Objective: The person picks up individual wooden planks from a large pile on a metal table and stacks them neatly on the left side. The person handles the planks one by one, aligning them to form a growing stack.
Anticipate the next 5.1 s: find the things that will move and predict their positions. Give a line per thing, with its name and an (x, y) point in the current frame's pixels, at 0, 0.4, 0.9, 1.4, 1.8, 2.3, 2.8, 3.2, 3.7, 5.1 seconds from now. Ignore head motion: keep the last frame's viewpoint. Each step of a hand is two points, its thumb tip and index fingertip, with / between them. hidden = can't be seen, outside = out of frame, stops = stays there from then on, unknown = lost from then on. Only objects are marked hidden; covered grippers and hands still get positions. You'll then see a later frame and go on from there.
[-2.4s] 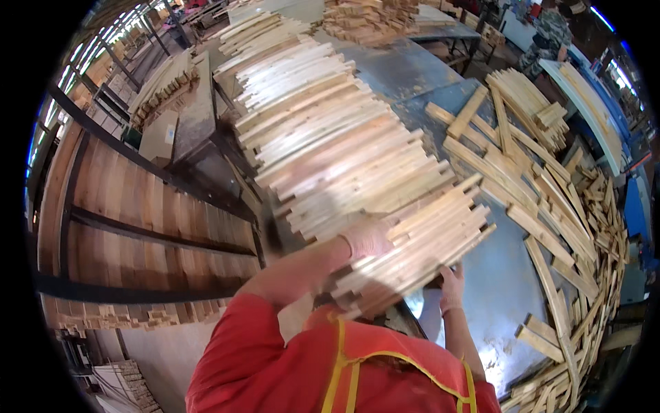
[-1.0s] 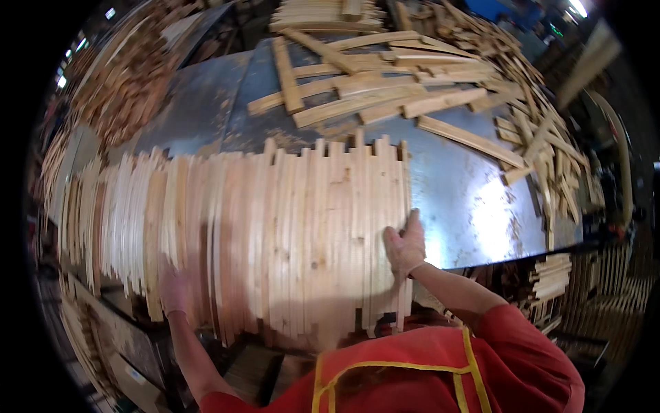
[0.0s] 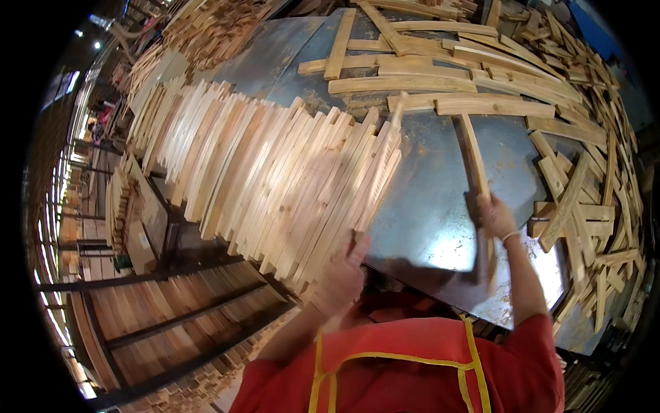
dark-edged wooden plank: (478, 191) (359, 180) (497, 101) (587, 78) stops
narrow pale wooden plank: (379, 176) (387, 198) (387, 198) (387, 198) (387, 198) (387, 198) hidden hidden hidden hidden
pale wooden plank: (565, 201) (565, 201) (565, 201) (565, 201) (542, 186) (385, 213) (380, 206) stops
pale wooden plank: (564, 217) (564, 217) (564, 217) (564, 217) (548, 226) (395, 216) (388, 213) stops
tan wooden plank: hidden (561, 207) (561, 207) (561, 207) (561, 207) (561, 207) (517, 232) (489, 208) (482, 231) (481, 209)
pinkish wooden plank: hidden hidden hidden (589, 187) (589, 187) (589, 187) (589, 187) (576, 192) (484, 236) (481, 213)
tan wooden plank: hidden hidden hidden hidden hidden hidden (587, 263) (587, 263) (587, 263) (533, 192)
left hand: (358, 266)/(366, 236) (378, 237)/(376, 205) (375, 266)/(380, 240) (502, 230)/(511, 202) (482, 237)/(485, 231) (385, 292)/(378, 258) (425, 285)/(426, 248) (436, 259)/(436, 220) (450, 272)/(451, 251) (458, 253)/(455, 249)
right hand: (477, 196)/(480, 197) (378, 244)/(366, 238) (480, 202)/(484, 191) (546, 233)/(560, 224) (523, 240)/(523, 224) (380, 255)/(391, 238) (493, 265)/(511, 255) (573, 209)/(591, 197) (467, 249)/(466, 244) (555, 217)/(552, 206)

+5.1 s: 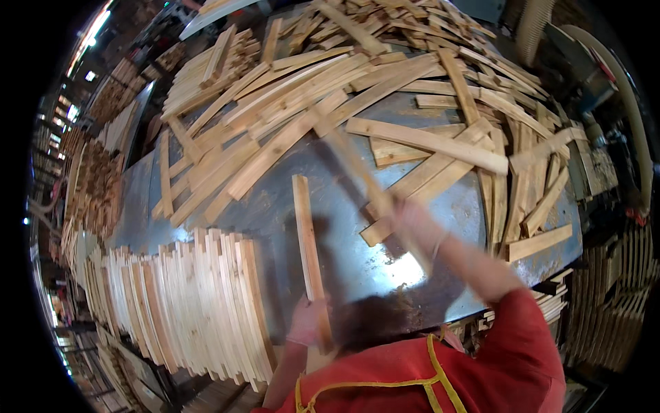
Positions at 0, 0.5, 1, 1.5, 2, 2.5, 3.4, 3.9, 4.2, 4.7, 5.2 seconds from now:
tan wooden plank: (306, 258) (269, 289) (258, 307) (258, 307) hidden hidden hidden hidden hidden hidden hidden
pinkish wooden plank: (313, 258) (271, 287) (263, 306) (263, 306) hidden hidden hidden hidden hidden hidden hidden
long pale wooden plank: (428, 142) (412, 182) (274, 296) (267, 302) (267, 302) (267, 302) hidden hidden hidden hidden hidden
yellowish wooden plank: (498, 196) (498, 196) (498, 196) (497, 202) (461, 217) (376, 281) (289, 286) (289, 286) (289, 286) hidden hidden
flat tan wooden plank: (425, 170) (425, 170) (425, 170) (425, 170) (428, 192) (343, 291) (265, 295) (265, 295) hidden hidden hidden
flat tan wooden plank: (430, 189) (430, 189) (430, 189) (430, 189) (440, 202) (361, 277) (277, 291) (277, 291) hidden hidden hidden
long yellowish wooden plank: hidden hidden hidden (502, 135) (502, 135) (502, 135) (502, 135) (330, 219) (366, 250) (298, 316) (291, 308)
tan wooden plank: hidden hidden hidden hidden (435, 150) (435, 150) (435, 163) (345, 217) (369, 244) (307, 310) (297, 307)
left hand: (323, 298)/(323, 294) (287, 341)/(271, 331) (294, 342)/(272, 325) (327, 324)/(309, 298) (397, 258)/(383, 217) (341, 341)/(343, 318) (305, 339)/(281, 323) (302, 336)/(282, 323) (299, 344)/(277, 335) (264, 364)/(269, 360) (242, 357)/(237, 334)
right hand: (386, 211)/(386, 197) (411, 191)/(411, 160) (283, 314)/(286, 300) (487, 218)/(500, 205) (441, 246)/(449, 222) (360, 310)/(356, 298) (428, 175)/(417, 152) (329, 213)/(326, 178) (360, 244)/(350, 220) (308, 304)/(311, 285) (306, 316)/(305, 284)

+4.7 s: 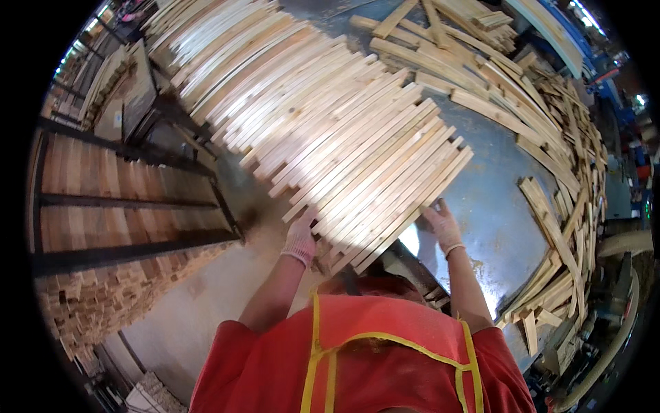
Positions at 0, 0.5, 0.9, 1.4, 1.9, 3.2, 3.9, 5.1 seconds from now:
narrow pale wooden plank: (356, 160) (355, 150) (341, 109) hidden hidden hidden hidden hidden
bundle of pale wooden planks: (387, 196) (387, 196) (387, 196) (387, 196) (395, 182) (327, 107) (324, 120) (328, 128)
yellowish wooden plank: hidden hidden hidden hidden (522, 173) (522, 173) (522, 173) (453, 195)
left hand: (313, 208)/(317, 210) (347, 180)/(350, 160) (309, 140)/(308, 123) (212, 120)/(197, 106) (307, 228)/(310, 228) (296, 86)/(302, 63) (282, 94)/(277, 93) (346, 159)/(355, 134)
right hand: (422, 207)/(427, 198) (405, 213)/(421, 194) (408, 203)/(428, 191) (404, 208)/(438, 200) (415, 206)/(435, 200) (360, 126)/(388, 103) (312, 135)/(325, 138) (448, 196)/(456, 185)

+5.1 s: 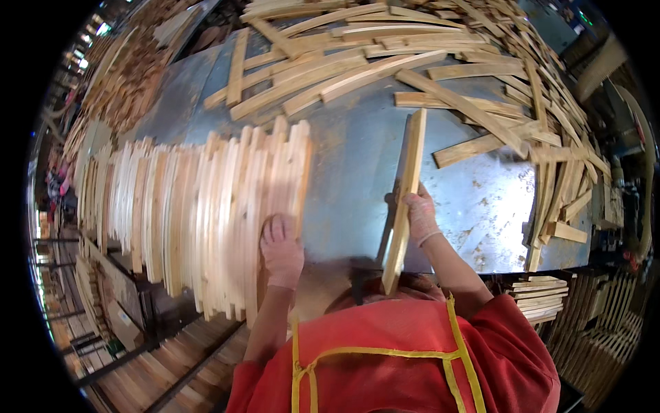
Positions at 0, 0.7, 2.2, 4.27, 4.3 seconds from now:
yellowish wooden plank: (405, 198) (307, 209) (307, 209) hidden hidden
tan wooden plank: (464, 108) (463, 108) (320, 202) hidden hidden
pale wooden plank: (511, 181) (511, 181) (511, 181) (314, 235) (296, 234)
left hand: (298, 237)/(286, 215) (331, 247)/(318, 221) (327, 265)/(302, 241) (300, 235)/(296, 211) (294, 242)/(291, 219)
right hand: (403, 196)/(405, 177) (458, 133)/(471, 118) (377, 179)/(386, 160) (357, 262)/(335, 240) (359, 251)/(338, 228)

